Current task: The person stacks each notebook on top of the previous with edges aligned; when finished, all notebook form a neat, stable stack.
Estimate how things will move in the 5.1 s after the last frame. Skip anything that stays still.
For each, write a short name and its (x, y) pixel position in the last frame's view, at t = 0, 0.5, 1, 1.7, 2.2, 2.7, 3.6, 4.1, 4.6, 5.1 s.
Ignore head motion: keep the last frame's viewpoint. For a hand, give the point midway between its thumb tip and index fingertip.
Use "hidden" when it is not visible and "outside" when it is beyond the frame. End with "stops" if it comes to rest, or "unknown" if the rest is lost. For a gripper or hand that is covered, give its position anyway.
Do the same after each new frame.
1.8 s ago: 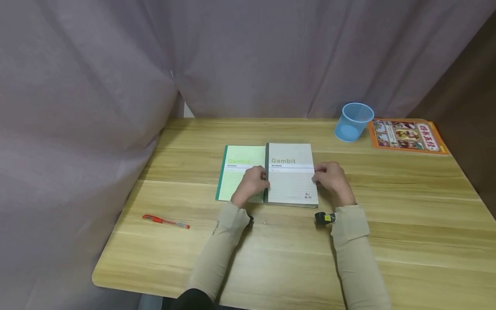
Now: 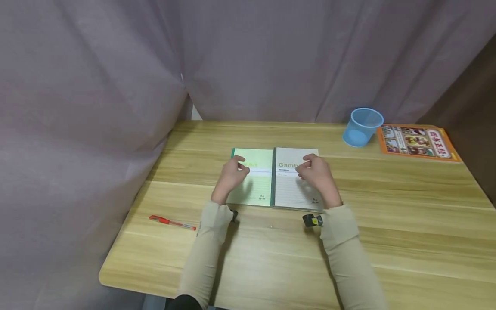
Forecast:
green Gambit notebook: (250, 177) (250, 177) (250, 177) (248, 176) (249, 174) (243, 170) (248, 168) (257, 167) (268, 166) (280, 166)
left hand: (254, 164) (245, 168) (238, 169) (237, 176) (236, 172) (231, 172) (236, 169) (244, 169) (254, 166) (265, 166)
right hand: (309, 162) (289, 164) (273, 168) (265, 173) (271, 173) (273, 175) (279, 170) (290, 166) (301, 164) (312, 166)

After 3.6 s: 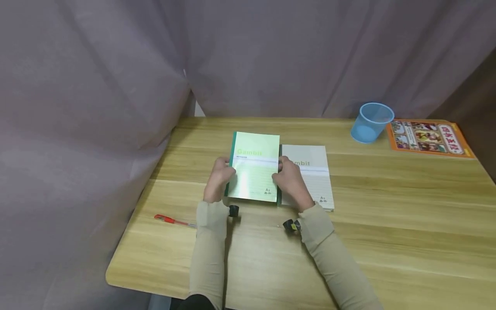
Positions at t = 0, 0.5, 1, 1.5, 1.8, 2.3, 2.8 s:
green Gambit notebook: (254, 167) (263, 166) (274, 165) (286, 164) (293, 165) (303, 169) (305, 173)
left hand: (242, 167) (249, 168) (260, 165) (271, 164) (277, 164) (286, 169) (288, 173)
right hand: (285, 168) (296, 165) (308, 163) (320, 164) (327, 165) (335, 169) (336, 172)

